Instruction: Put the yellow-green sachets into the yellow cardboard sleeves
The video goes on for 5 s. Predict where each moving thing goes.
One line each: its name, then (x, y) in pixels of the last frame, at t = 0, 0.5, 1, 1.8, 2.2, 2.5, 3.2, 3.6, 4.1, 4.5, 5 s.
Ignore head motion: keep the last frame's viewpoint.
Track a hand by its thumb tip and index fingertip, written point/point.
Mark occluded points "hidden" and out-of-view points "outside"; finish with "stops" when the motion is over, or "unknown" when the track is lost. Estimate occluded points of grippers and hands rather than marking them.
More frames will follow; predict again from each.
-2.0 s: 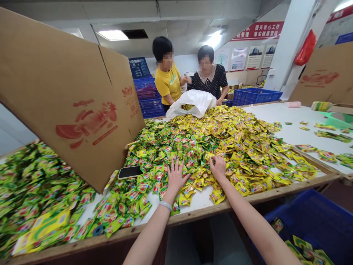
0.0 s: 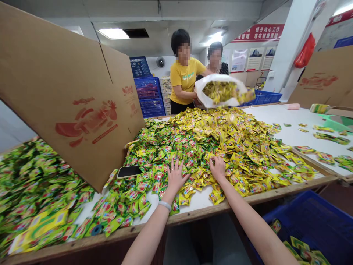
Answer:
right hand: (211, 159)/(211, 160) (211, 159)/(210, 161) (211, 159)/(210, 161) (211, 159)/(210, 161) (211, 160)/(210, 161) (210, 160)/(210, 161) (207, 162)/(210, 156) (208, 162)/(213, 154) (208, 161)/(214, 153) (210, 142)/(221, 135) (216, 142)/(225, 136)

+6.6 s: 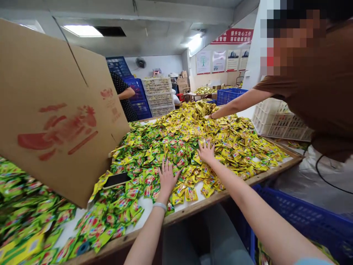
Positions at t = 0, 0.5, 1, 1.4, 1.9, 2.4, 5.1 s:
right hand: (199, 148)/(200, 140) (201, 153)/(201, 146) (197, 154)/(200, 152) (198, 135)/(201, 134) (197, 151)/(201, 143) (199, 157)/(202, 149) (200, 141)/(198, 142)

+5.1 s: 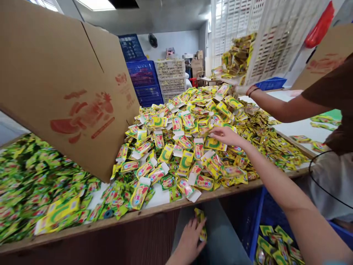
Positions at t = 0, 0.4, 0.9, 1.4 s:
right hand: (211, 137)/(209, 137) (230, 149)/(230, 142) (228, 213)/(227, 202) (206, 192)/(209, 172)

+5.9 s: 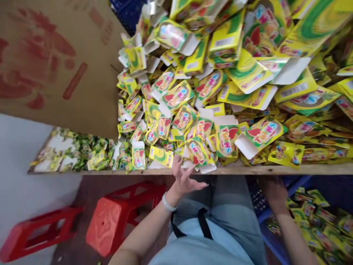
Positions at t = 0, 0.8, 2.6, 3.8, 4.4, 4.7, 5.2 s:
yellow cardboard sleeve: hidden (145, 206) (157, 148) (168, 216) (177, 225) (183, 221) (228, 226)
yellow-green sachets: hidden hidden (168, 157) (174, 208) (183, 210) hidden hidden
left hand: (207, 187)/(192, 171) (151, 220)/(159, 192) (165, 167)/(163, 149) (174, 254)/(176, 226) (184, 248)/(191, 226) (191, 237)/(195, 220) outside/(248, 205)
right hand: (263, 181)/(268, 183) (185, 162)/(186, 157) (168, 161)/(170, 157) (181, 211)/(175, 218) (186, 214)/(183, 210) (191, 220)/(190, 210) (240, 241)/(245, 236)

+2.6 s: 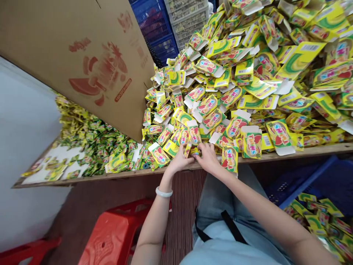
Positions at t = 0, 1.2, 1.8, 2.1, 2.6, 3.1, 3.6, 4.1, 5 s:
yellow cardboard sleeve: (185, 143) (214, 185) (223, 194) (225, 193) (265, 194) hidden hidden hidden hidden
yellow-green sachets: (195, 151) (221, 175) (227, 178) hidden hidden hidden hidden hidden hidden
yellow cardboard sleeve: (229, 159) (229, 159) (229, 159) (229, 159) (229, 159) (229, 159) (225, 131) (220, 132) (220, 132)
yellow-green sachets: hidden hidden hidden hidden hidden hidden hidden (198, 139) (211, 174)
left hand: (194, 159)/(190, 145) (232, 207)/(221, 196) (235, 208)/(231, 199) (237, 203)/(233, 197) (283, 226)/(275, 180) (186, 154)/(190, 146) (185, 146)/(188, 145) (177, 150)/(176, 155) (207, 172)/(206, 165)
right hand: (195, 155)/(196, 151) (229, 175)/(224, 184) (231, 181)/(228, 178) (234, 188)/(230, 181) (280, 195)/(281, 197) (248, 170)/(242, 152) (213, 149)/(208, 147) (201, 147)/(200, 148) (218, 167)/(206, 165)

